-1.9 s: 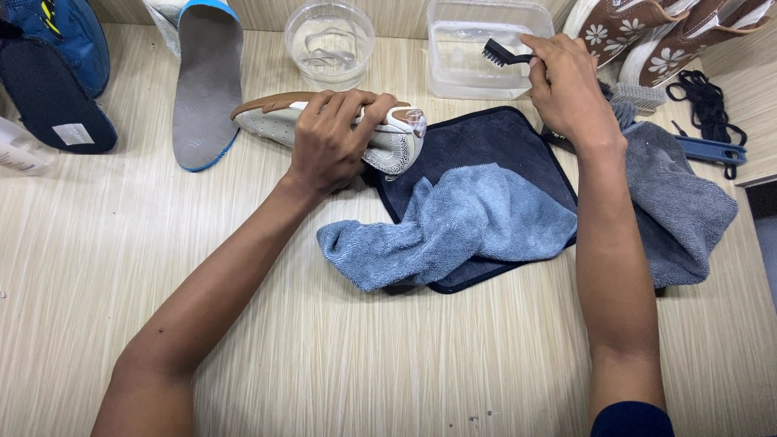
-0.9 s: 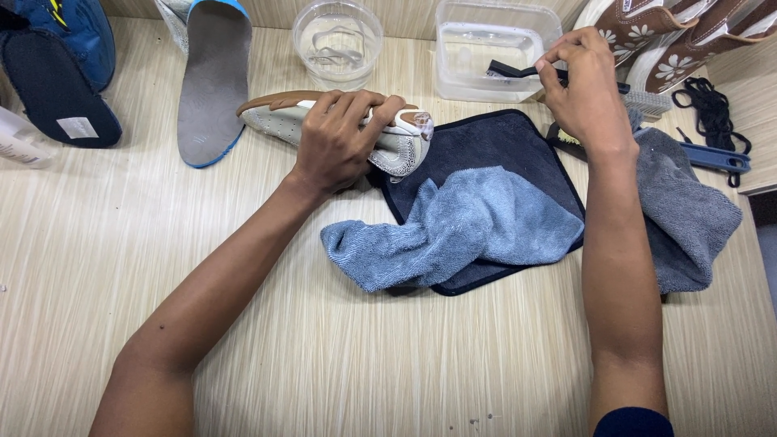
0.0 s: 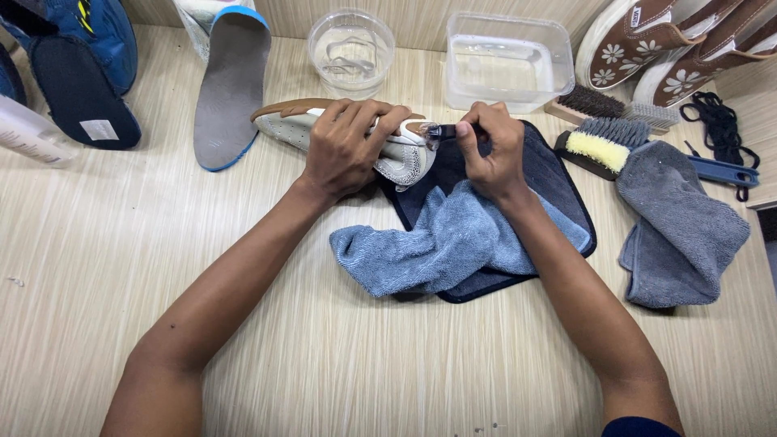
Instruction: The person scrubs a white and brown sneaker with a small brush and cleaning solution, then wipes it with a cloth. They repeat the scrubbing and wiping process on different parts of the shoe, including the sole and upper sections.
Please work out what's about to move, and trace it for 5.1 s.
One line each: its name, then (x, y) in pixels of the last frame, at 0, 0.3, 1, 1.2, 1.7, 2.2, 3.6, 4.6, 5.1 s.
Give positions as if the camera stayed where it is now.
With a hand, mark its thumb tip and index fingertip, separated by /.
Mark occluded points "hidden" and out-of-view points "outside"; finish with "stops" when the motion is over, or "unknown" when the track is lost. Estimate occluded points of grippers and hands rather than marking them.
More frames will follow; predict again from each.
white and brown sneaker: (348, 136) (347, 138) (347, 147) (348, 148) (346, 150) (348, 151) (342, 147) (354, 155) (353, 157)
small black brush: (471, 132) (464, 157) (466, 156) (464, 161) (464, 156) (464, 170) (479, 139) (469, 158) (468, 156)
left hand: (398, 123)/(406, 109) (394, 129)/(402, 115) (404, 152)/(403, 140) (407, 149)/(402, 142) (405, 149)/(402, 145) (408, 160)/(407, 153) (410, 147)/(416, 129) (405, 158)/(402, 148) (401, 167)/(404, 147)
right hand: (457, 122)/(459, 138) (450, 157)/(456, 172) (453, 140)/(468, 174) (455, 141)/(466, 179) (463, 131)/(466, 176) (458, 144)/(472, 189) (484, 112)/(481, 159) (476, 132)/(471, 177) (469, 133)/(464, 170)

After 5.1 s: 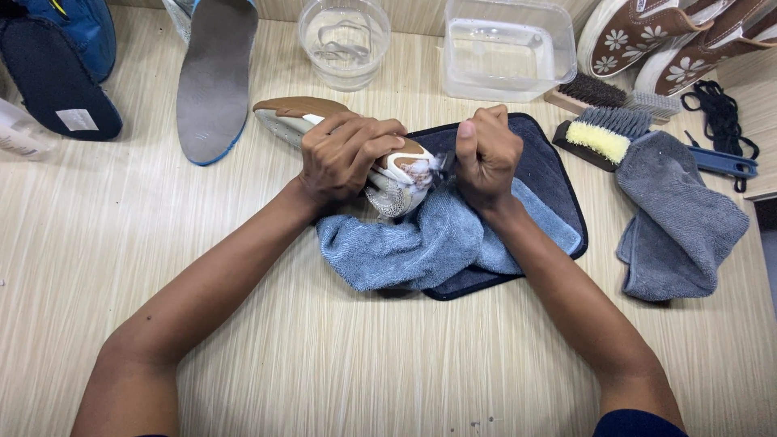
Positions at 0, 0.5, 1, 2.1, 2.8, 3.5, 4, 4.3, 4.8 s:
small black brush: (466, 148) (475, 155) (483, 150) (479, 135) (464, 137) (458, 150) (467, 146) stops
left hand: (397, 161)/(401, 140) (402, 159)/(403, 150) (410, 154)/(403, 152) (404, 136)/(398, 139) (397, 153)/(401, 144) (391, 161)/(400, 146) (391, 166)/(398, 145) (395, 160)/(397, 142) (396, 154)/(396, 138)
right hand: (468, 124)/(462, 163) (466, 152)/(466, 176) (470, 151)/(471, 171) (477, 119)/(476, 152) (468, 127)/(464, 148) (449, 178)/(445, 170) (452, 179)/(455, 168) (456, 165)/(454, 160) (454, 159)/(451, 165)

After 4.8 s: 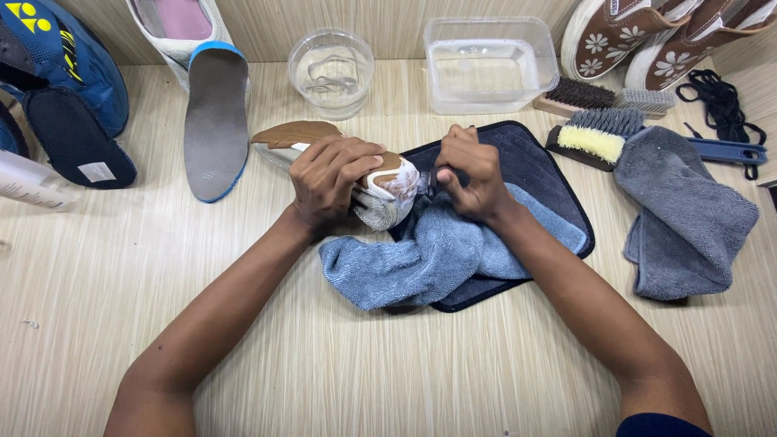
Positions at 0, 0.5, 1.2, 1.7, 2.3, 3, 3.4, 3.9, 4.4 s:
small black brush: (449, 160) (447, 157) (462, 139) (468, 138) (448, 164) (452, 146) (457, 143) (465, 142) (469, 149)
left hand: (381, 178)/(380, 162) (381, 173)/(381, 159) (385, 165)/(384, 155) (382, 157)/(388, 153) (378, 172)/(380, 162) (392, 166)/(391, 157) (399, 161)/(396, 154) (383, 159)/(393, 146) (380, 159)/(384, 148)
right hand: (439, 176)/(440, 181) (438, 168)/(439, 174) (439, 163)/(442, 159) (446, 157)/(451, 153) (432, 197)/(434, 186) (437, 160)/(444, 164) (428, 145)/(443, 152) (429, 144)/(437, 145) (423, 158)/(432, 154)

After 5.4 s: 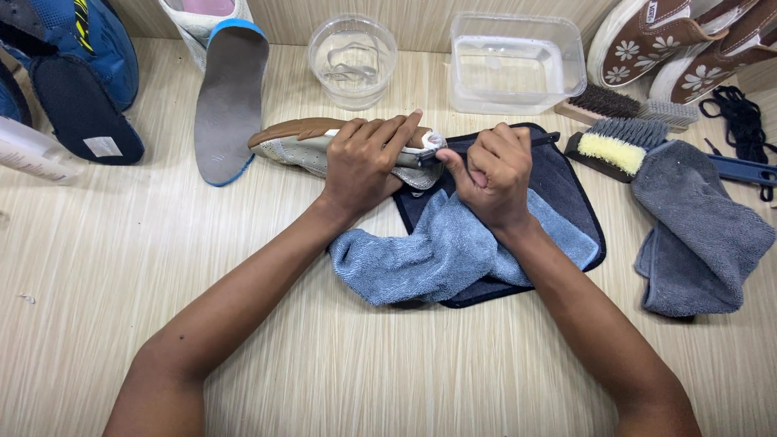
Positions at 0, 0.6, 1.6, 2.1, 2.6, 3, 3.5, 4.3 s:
white and brown sneaker: (350, 148) (347, 145) (357, 146) (397, 143) (415, 148) (419, 146) (419, 142) (436, 149)
small black brush: (486, 148) (499, 136) (524, 119) (563, 73) (542, 60) (534, 64) (498, 144) (507, 151)
left hand: (401, 157)/(419, 115) (364, 146)/(355, 120) (338, 158)/(345, 125) (363, 153)/(370, 124) (402, 196)/(385, 125) (399, 190)/(389, 129) (399, 179)/(392, 128) (403, 201)/(406, 126)
right hand: (438, 148)/(480, 186) (458, 128)/(493, 170) (510, 109)/(517, 119) (554, 69)/(555, 57) (534, 57)/(530, 36) (507, 54)/(505, 48) (475, 134)/(494, 142) (482, 126)/(489, 148)

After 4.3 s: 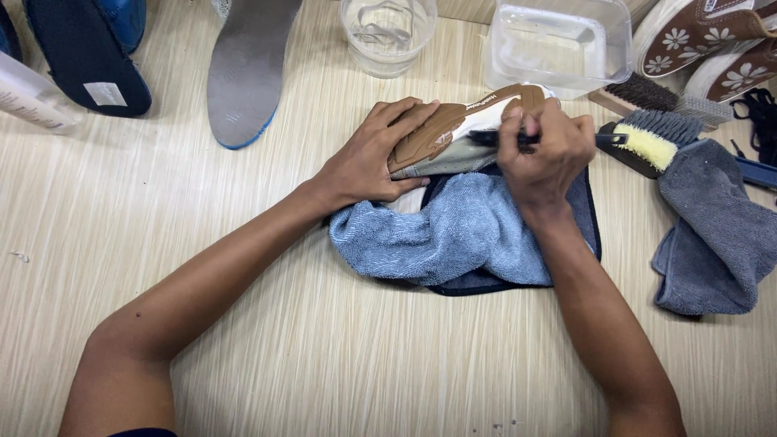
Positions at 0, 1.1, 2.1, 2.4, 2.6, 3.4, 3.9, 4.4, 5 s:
white and brown sneaker: (471, 131) (470, 130) (475, 126) (478, 132) (480, 132) (481, 134) (484, 132) (492, 130) (482, 134)
small black brush: (544, 140) (568, 128) (558, 134) (539, 143) (566, 141) (533, 146) (588, 138) (611, 138) (560, 141)
left hand: (429, 183)/(442, 103) (423, 172)/(439, 113) (416, 154)/(424, 106) (409, 175)/(442, 130) (412, 173)/(445, 128) (408, 171)/(445, 129) (411, 165)/(442, 127) (415, 166)/(440, 129) (410, 172)/(436, 133)
right hand: (521, 111)/(525, 135) (565, 92)/(555, 127) (554, 93)/(549, 142) (534, 105)/(531, 155) (556, 104)/(542, 151) (506, 113)/(512, 161) (577, 101)/(566, 144) (611, 103)/(590, 146) (555, 110)/(535, 144)

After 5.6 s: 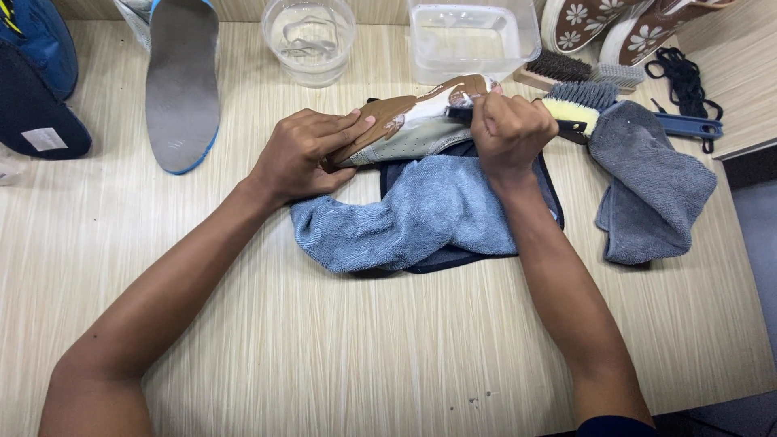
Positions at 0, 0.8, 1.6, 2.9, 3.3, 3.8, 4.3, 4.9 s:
white and brown sneaker: (415, 123) (423, 119) (414, 125) (420, 127) (419, 128) (368, 106) (340, 109) (305, 67)
small black brush: (512, 120) (532, 104) (456, 131) (489, 128) (493, 128) (526, 99) (532, 76) (487, 116)
left hand: (354, 169)/(370, 127) (366, 170)/(375, 132) (360, 170)/(379, 133) (352, 166)/(378, 127) (353, 171)/(377, 133) (321, 117)/(302, 69) (405, 85)/(433, 70) (326, 0)/(299, 23)
right hand: (494, 94)/(490, 132) (519, 71)/(512, 106) (444, 108)/(448, 147) (481, 99)/(470, 138) (483, 101)/(478, 141) (522, 87)/(528, 102) (530, 74)/(536, 80) (456, 123)/(472, 125)

